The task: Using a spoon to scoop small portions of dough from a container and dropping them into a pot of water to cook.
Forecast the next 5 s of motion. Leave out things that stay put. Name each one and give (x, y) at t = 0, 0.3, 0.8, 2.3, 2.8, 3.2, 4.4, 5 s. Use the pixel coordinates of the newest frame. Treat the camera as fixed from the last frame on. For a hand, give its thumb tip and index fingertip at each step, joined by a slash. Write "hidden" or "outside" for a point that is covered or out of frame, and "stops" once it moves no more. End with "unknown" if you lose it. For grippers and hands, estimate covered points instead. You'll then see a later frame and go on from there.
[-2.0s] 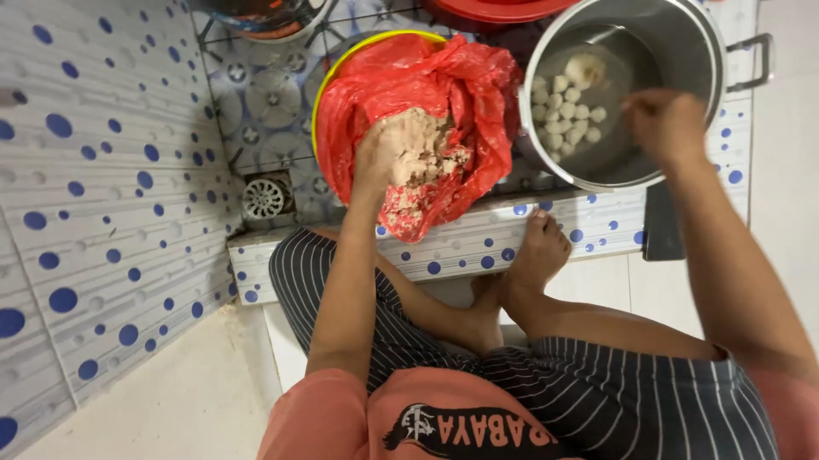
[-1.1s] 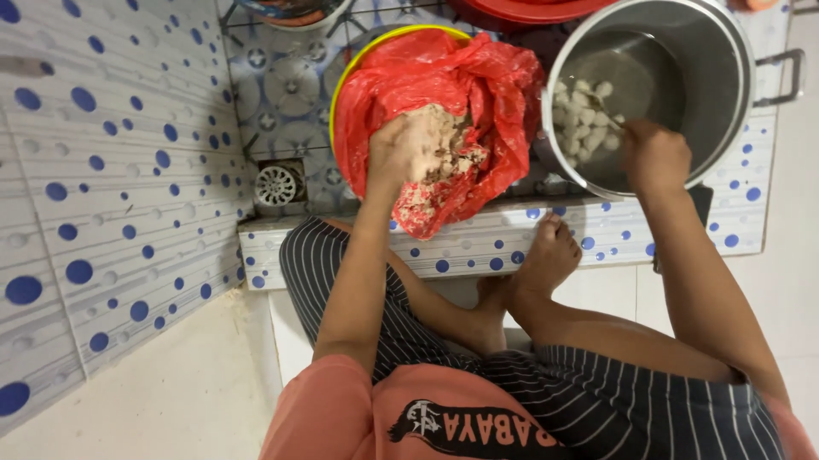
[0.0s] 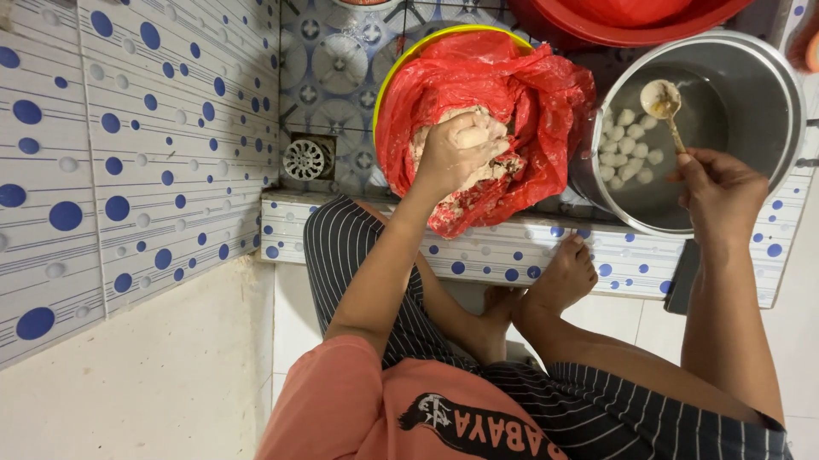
small gold spoon: (667, 112) (667, 112) (664, 113) (623, 122) (529, 140) (514, 152) (674, 122) (519, 183)
beige dough ball: (470, 135) (464, 139) (469, 136) (475, 137) (480, 150) (486, 145) hidden hidden
left hand: (500, 152)/(493, 128) (502, 147)/(490, 139) (498, 153)/(490, 128) (509, 143)/(498, 156) (520, 165)/(512, 134) (507, 161)/(505, 146) (488, 147)/(472, 150) (501, 132)/(493, 135)
right hand: (683, 154)/(680, 155) (682, 150)/(679, 154) (678, 151)/(675, 153) (648, 169)/(650, 162) (591, 180)/(572, 160) (558, 185)/(546, 174) (681, 161)/(674, 157) (542, 201)/(533, 193)

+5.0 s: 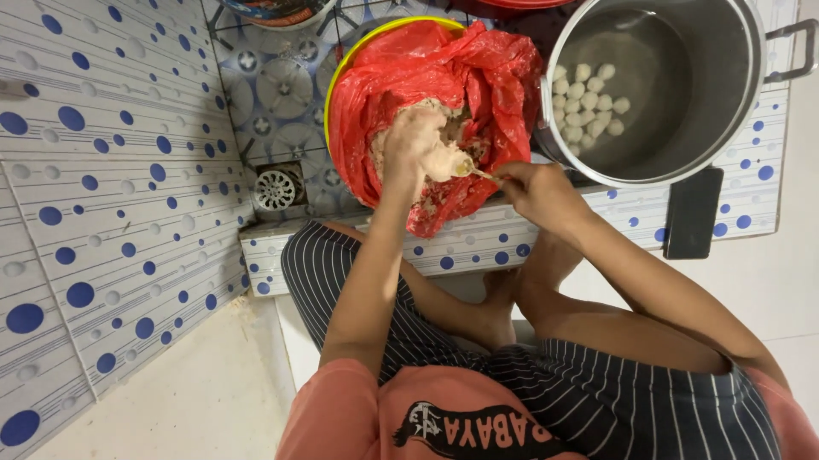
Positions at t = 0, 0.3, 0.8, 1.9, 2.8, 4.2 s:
small gold spoon: (473, 170) (480, 168) (473, 202) (475, 197) stops
left hand: (439, 124)/(432, 129) (486, 144)/(471, 135) (436, 131)/(417, 124) (432, 135)/(411, 123) (433, 137)/(416, 130) (439, 141)/(420, 130)
right hand: (501, 183)/(490, 177) (500, 182)/(487, 173) (504, 211)/(494, 207) stops

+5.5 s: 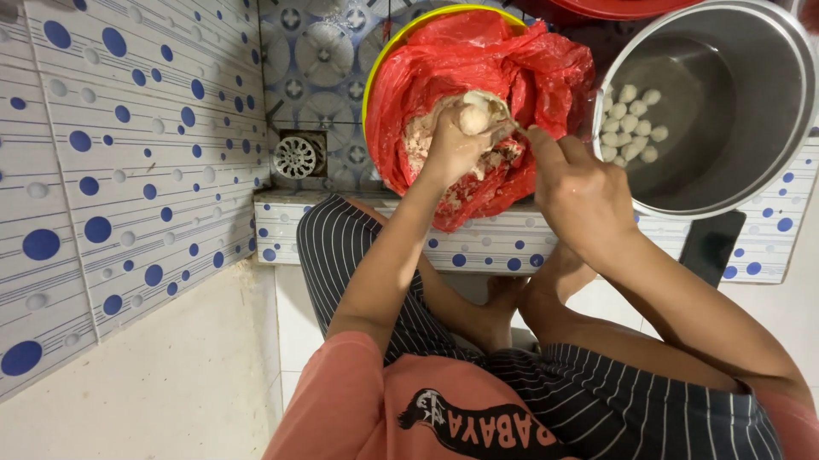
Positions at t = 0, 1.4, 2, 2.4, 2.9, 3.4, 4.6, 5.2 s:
small gold spoon: (503, 118) (653, 132) (647, 137) (681, 107) (672, 110) stops
beige dough ball: hidden hidden hidden (453, 115) (462, 123) (458, 124) (466, 126) (465, 122)
left hand: (514, 131)/(502, 117) (448, 126)/(437, 121) (460, 94)/(452, 86) (481, 125)/(468, 116) (477, 112)/(483, 109) (493, 133)/(477, 114) (493, 119)/(498, 117) (505, 141)/(485, 133)
right hand: (556, 153)/(535, 138) (677, 155)/(661, 156) (672, 153)/(664, 152) (700, 138)/(695, 131) (690, 142)/(687, 136) stops

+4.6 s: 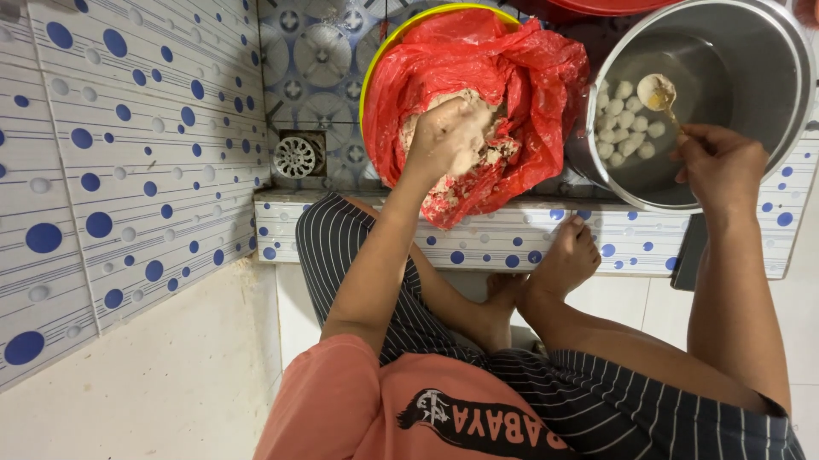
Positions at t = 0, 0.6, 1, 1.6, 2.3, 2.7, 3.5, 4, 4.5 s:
small gold spoon: (664, 105) (664, 104) (664, 103) (664, 102) (660, 96) (575, 111) (506, 145) (588, 112) (647, 121)
beige dough ball: (458, 124) (457, 120) (461, 123) (463, 123) (465, 120) (475, 131) (485, 138) (575, 96) hidden
left hand: (484, 116)/(490, 114) (497, 138)/(477, 131) (500, 139)/(493, 112) (477, 119)/(484, 107) (501, 139)/(489, 116) (512, 151)/(507, 128) (500, 157)/(492, 145) (470, 138)/(466, 149) (469, 141)/(460, 143)
right hand: (683, 137)/(679, 132) (683, 137)/(678, 132) (682, 136)/(677, 131) (684, 136)/(679, 131) (681, 132)/(674, 126) (615, 153)/(604, 131) (534, 170)/(522, 162) (613, 151)/(608, 138) (660, 144)/(654, 134)

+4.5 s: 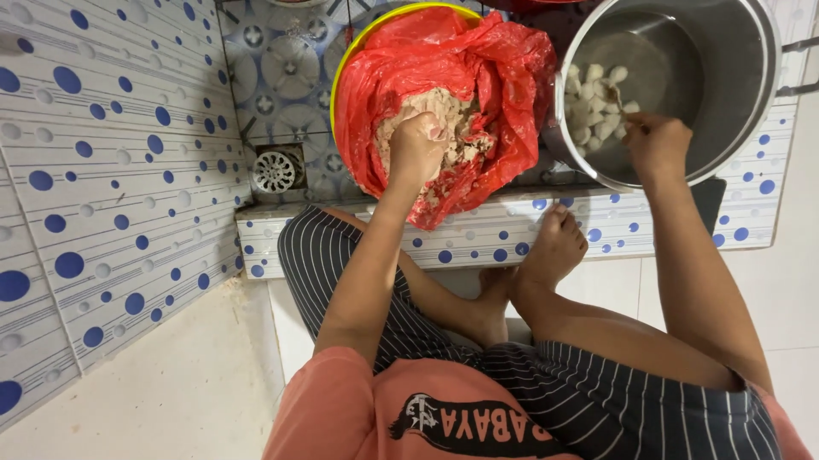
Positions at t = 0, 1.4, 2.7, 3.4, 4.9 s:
small gold spoon: (617, 103) (477, 205) stops
beige dough ball: hidden (403, 124) (421, 126) (420, 123) (417, 138)
left hand: (440, 141)/(430, 144) (442, 125)/(424, 114) (417, 112)/(434, 128) (465, 148)/(436, 120) (451, 134)/(439, 135)
right hand: (631, 125)/(624, 115) (509, 218)/(500, 212) stops

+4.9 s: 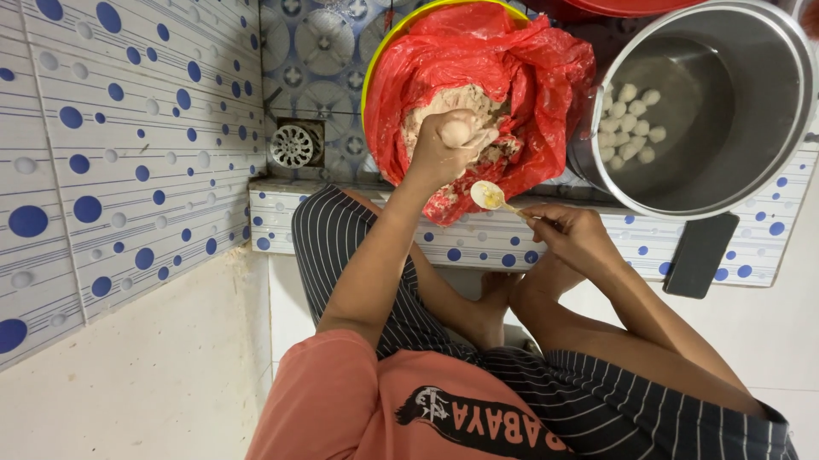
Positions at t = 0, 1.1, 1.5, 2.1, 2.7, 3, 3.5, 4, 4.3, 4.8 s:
small gold spoon: (500, 202) (509, 126) (506, 145) (627, 116) (664, 105) (550, 148) (525, 179) (565, 161) (588, 142) (591, 136)
beige dough ball: (456, 132) (476, 136) (483, 140) (618, 98) hidden hidden hidden hidden hidden hidden
left hand: (490, 132)/(478, 132) (521, 134)/(504, 132) (499, 148)/(491, 143) (473, 131)/(462, 139) (486, 124)/(474, 129) (463, 115)/(457, 103) (531, 168)/(528, 156) (445, 102)/(443, 98) (501, 139)/(490, 126) (471, 116)/(477, 106)
right hand: (531, 221)/(523, 213) (562, 166)/(542, 149) (529, 171)/(519, 162) (647, 146)/(643, 140) (675, 141)/(667, 133) (583, 178)/(570, 165) (543, 190)/(533, 183) (602, 190)/(588, 177) (621, 173)/(612, 166) (619, 169)/(611, 162)

